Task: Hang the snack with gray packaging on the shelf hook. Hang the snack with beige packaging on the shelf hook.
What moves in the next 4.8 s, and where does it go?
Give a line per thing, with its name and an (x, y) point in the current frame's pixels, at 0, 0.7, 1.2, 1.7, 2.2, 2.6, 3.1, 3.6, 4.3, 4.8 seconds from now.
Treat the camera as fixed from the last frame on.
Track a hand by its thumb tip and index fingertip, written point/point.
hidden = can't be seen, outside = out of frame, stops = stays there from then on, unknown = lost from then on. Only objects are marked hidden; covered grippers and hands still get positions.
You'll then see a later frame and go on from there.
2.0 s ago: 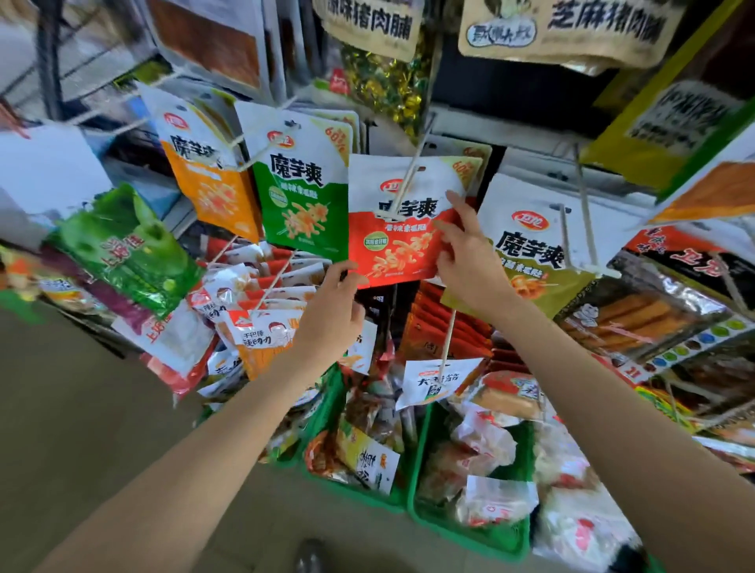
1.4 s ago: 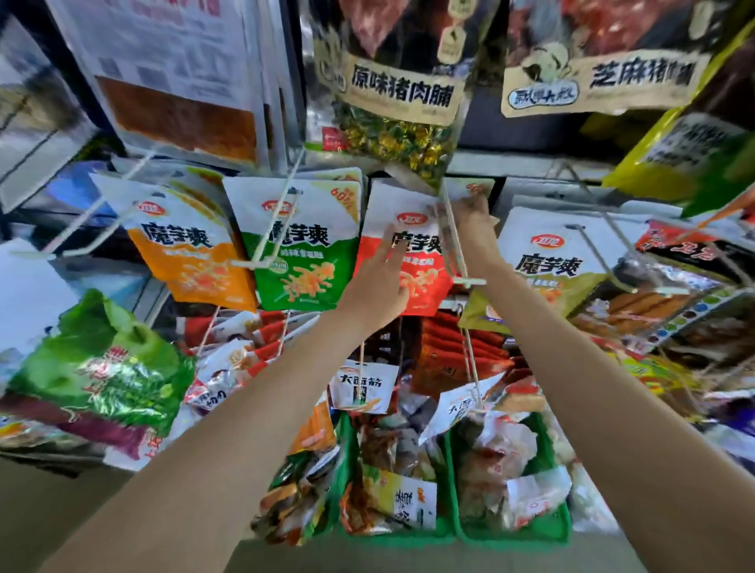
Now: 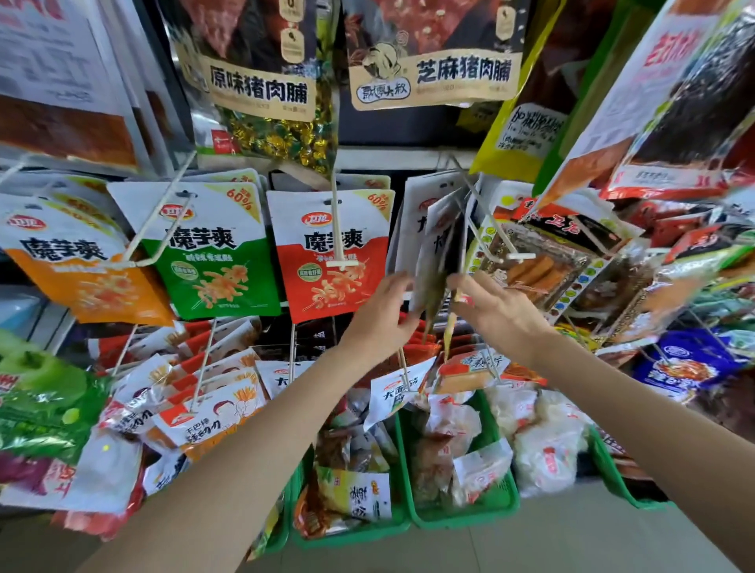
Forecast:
olive and white konjac snack pouch: (454, 310) (450, 307) (426, 379) (407, 365) (485, 338) (478, 359) (491, 342) (575, 361) (551, 351) (602, 400)
olive and white konjac snack pouch: hidden hidden (452, 246) (452, 246) (464, 248) (468, 271) (491, 259) (546, 263) stops
clear stick snack packet with black and red top: (545, 254) (545, 254) (545, 254) (545, 254) (545, 254) (545, 254) (545, 254) (557, 263) (549, 274) (558, 339)
left hand: (416, 311)/(417, 275) (464, 269)/(465, 261) (442, 312)/(432, 318) (377, 314)/(379, 311) (449, 226)/(446, 206) (456, 240)/(466, 221) (467, 227)/(469, 213) (556, 254)/(566, 208) (564, 212)/(568, 222) (593, 279)/(591, 290)
right hand: (492, 323)/(468, 317) (496, 257)/(481, 194) (505, 309)/(510, 313) (431, 312)/(438, 316) (518, 289)/(521, 297) (506, 299)/(511, 306) (528, 283)/(537, 293) (610, 279)/(615, 260) (617, 307)/(607, 305) (637, 329)/(638, 336)

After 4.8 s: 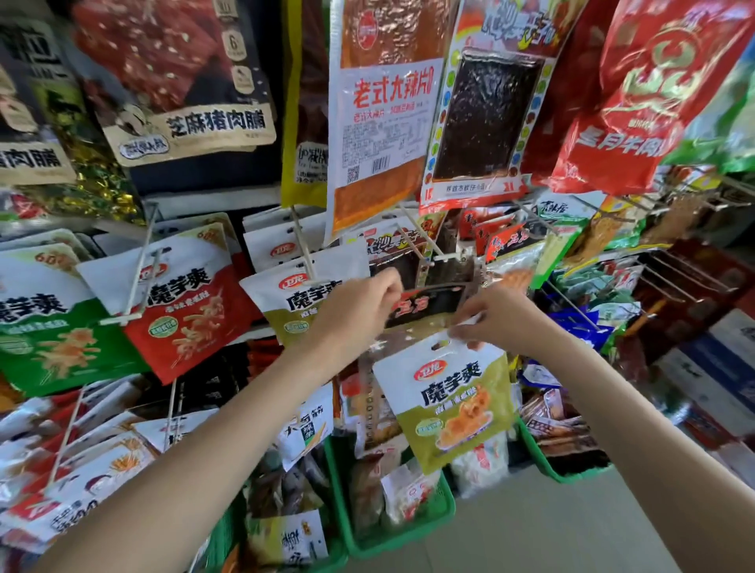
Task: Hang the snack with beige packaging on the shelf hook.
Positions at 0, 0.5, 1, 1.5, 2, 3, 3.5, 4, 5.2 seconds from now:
olive and white konjac snack pouch: (448, 397) (313, 342) (315, 338) (319, 309) stops
clear stick snack packet with black and red top: (395, 348) (212, 437) (191, 489) (344, 437) (558, 325) (538, 278) (534, 270) stops
black dried tofu packet with colorful border: (395, 250) (395, 250) (395, 250) (395, 250) (395, 250) (395, 250) (404, 273) (409, 280) (566, 106)
left hand: (395, 291)/(395, 301) (237, 351)/(235, 368) (233, 400)/(233, 415) (352, 378)/(355, 384) (546, 258)/(543, 262) (503, 256)/(509, 223) (406, 302)/(398, 263) (406, 292)/(407, 254) outside
right hand: (448, 328)/(451, 335) (319, 289)/(341, 307) (330, 274)/(321, 259) (361, 361)/(362, 344) (557, 261)/(552, 261) (611, 222)/(600, 210) (436, 248)/(422, 203) (426, 245)/(423, 225) outside

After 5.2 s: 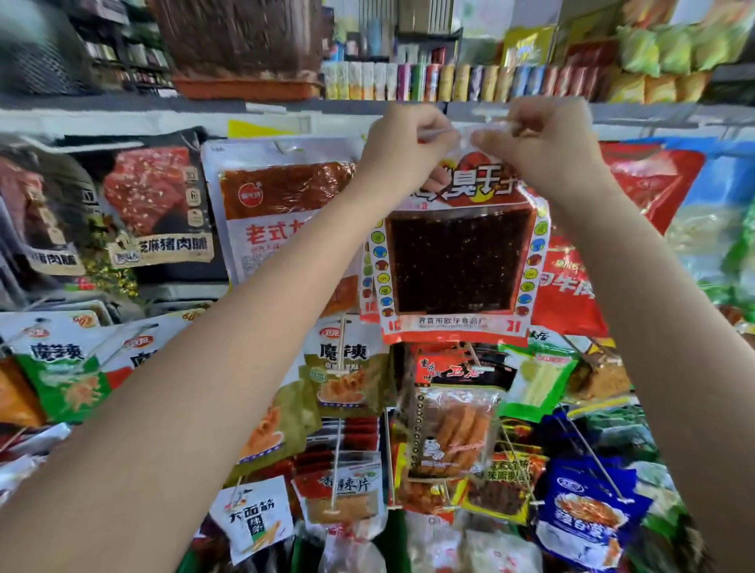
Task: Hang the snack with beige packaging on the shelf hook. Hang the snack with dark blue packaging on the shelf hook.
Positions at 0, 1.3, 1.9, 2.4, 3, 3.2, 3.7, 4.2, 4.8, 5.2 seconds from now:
olive and white konjac snack pouch: (274, 419) (241, 401) (223, 424) (334, 499) (336, 387) (317, 372) (289, 367) (289, 367) (289, 367) hidden
olive and white konjac snack pouch: hidden hidden hidden (218, 386) (218, 386) (217, 384) (233, 403) (256, 545) (350, 425) (340, 371)
black dried tofu packet with colorful border: (455, 248) (428, 248) stops
left hand: (453, 131)/(455, 138) (193, 357)/(215, 334) (187, 358)/(209, 329) (299, 411)/(298, 408) (279, 376)/(307, 333) (237, 398)/(254, 389) (209, 362)/(221, 355) (238, 439)/(257, 435) (307, 360)/(318, 342) (250, 461)/(276, 426)
right hand: (469, 132)/(509, 147) (266, 380)/(258, 342) (245, 373)/(240, 377) (337, 415)/(349, 420) (371, 336)/(369, 331) (380, 346)/(358, 335) (271, 381)/(254, 359) (286, 449)/(269, 456) (353, 356)/(344, 358) (350, 411)/(343, 379)

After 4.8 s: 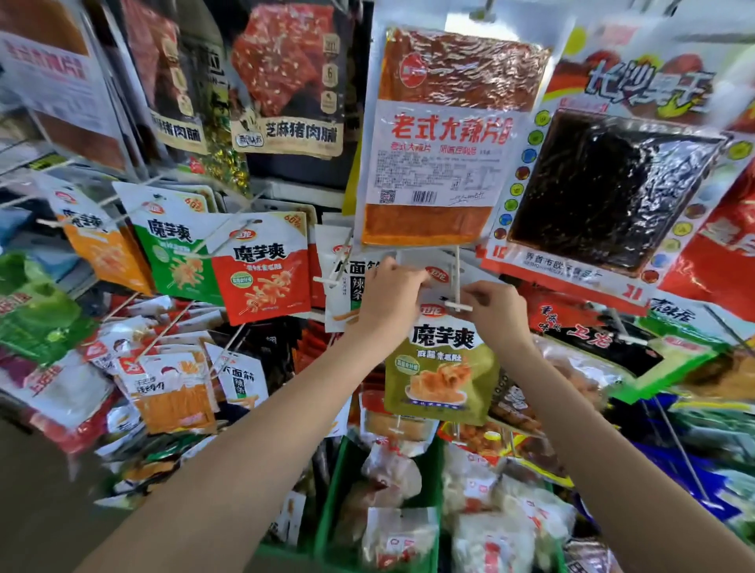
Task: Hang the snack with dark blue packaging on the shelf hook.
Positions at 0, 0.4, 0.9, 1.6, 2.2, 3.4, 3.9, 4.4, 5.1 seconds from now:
olive and white konjac snack pouch: (440, 360) (440, 306) stops
white spicy gluten strip pouch: (317, 416) (317, 416) (317, 416) (303, 421) (341, 344) (355, 277) stops
white spicy gluten strip pouch: (237, 376) (237, 376) (237, 376) (237, 376) (237, 376) (237, 376) (235, 376) (252, 412) (349, 349)
left hand: (416, 287)/(428, 271) (342, 371)/(371, 345) (213, 357)/(237, 340) (252, 389)/(270, 377) (314, 291)/(314, 300) (260, 375)/(277, 362) (162, 372)/(180, 362) (218, 355)/(221, 360) (333, 277)/(336, 287)
right hand: (466, 293)/(454, 293) (453, 348)/(451, 315) (316, 374)/(313, 368) (321, 402)/(319, 398) (357, 297)/(347, 290) (323, 368)/(297, 371) (243, 375)/(252, 367) (239, 352)/(244, 365) (349, 277)/(348, 304)

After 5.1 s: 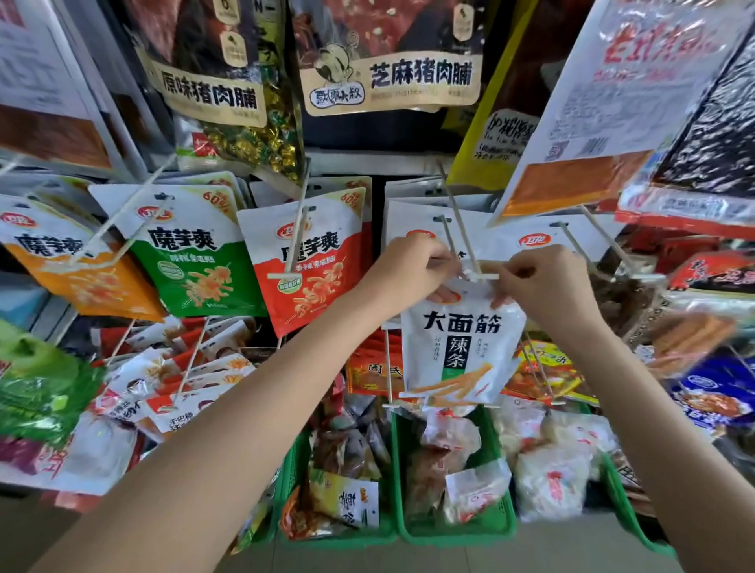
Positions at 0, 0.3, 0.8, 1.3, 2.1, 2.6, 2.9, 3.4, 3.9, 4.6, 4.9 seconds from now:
white spicy gluten strip pouch: (458, 339) (430, 277) stops
left hand: (455, 263)/(454, 274) (417, 241)/(425, 202) (300, 370)/(308, 338) (129, 442)/(146, 426) (176, 322)/(198, 286) (328, 380)/(355, 351) (557, 394)/(584, 355) outside outside outside outside
right hand: (485, 261)/(494, 294) (471, 254)/(464, 237) (360, 345)/(346, 333) (220, 412)/(217, 407) (255, 289)/(246, 259) (410, 354)/(391, 330) (662, 415)/(625, 363) outside outside outside outside

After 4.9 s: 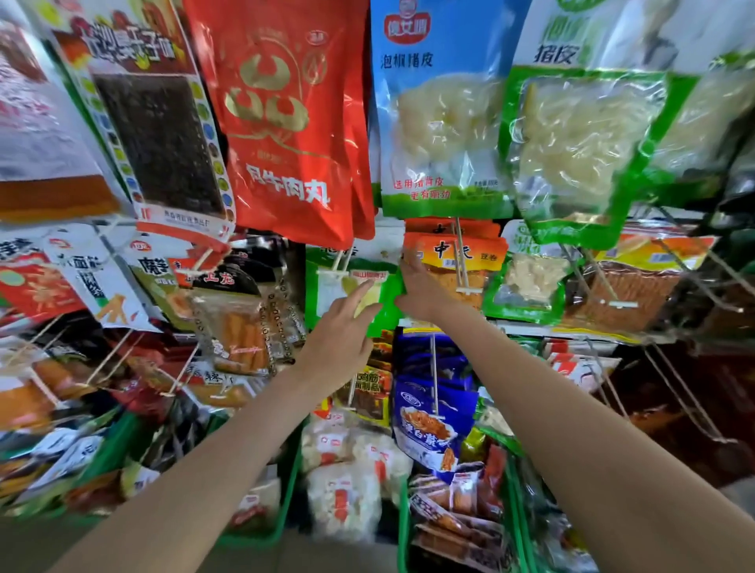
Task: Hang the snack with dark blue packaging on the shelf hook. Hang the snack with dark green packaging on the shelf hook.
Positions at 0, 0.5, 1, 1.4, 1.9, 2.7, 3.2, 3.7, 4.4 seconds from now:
green-edged clear packet of pale snack: (495, 419) (495, 419) (495, 419) (524, 411) (593, 469) outside outside outside outside
left hand: (365, 329)/(382, 297) (387, 364)/(404, 311) (420, 377)/(434, 334) (476, 398)/(481, 369) (528, 409)/(528, 371) outside outside outside outside
right hand: (399, 300)/(397, 255) (486, 359)/(474, 319) (520, 376)/(515, 365) (551, 417)/(539, 395) (577, 439)/(565, 431) outside outside outside outside

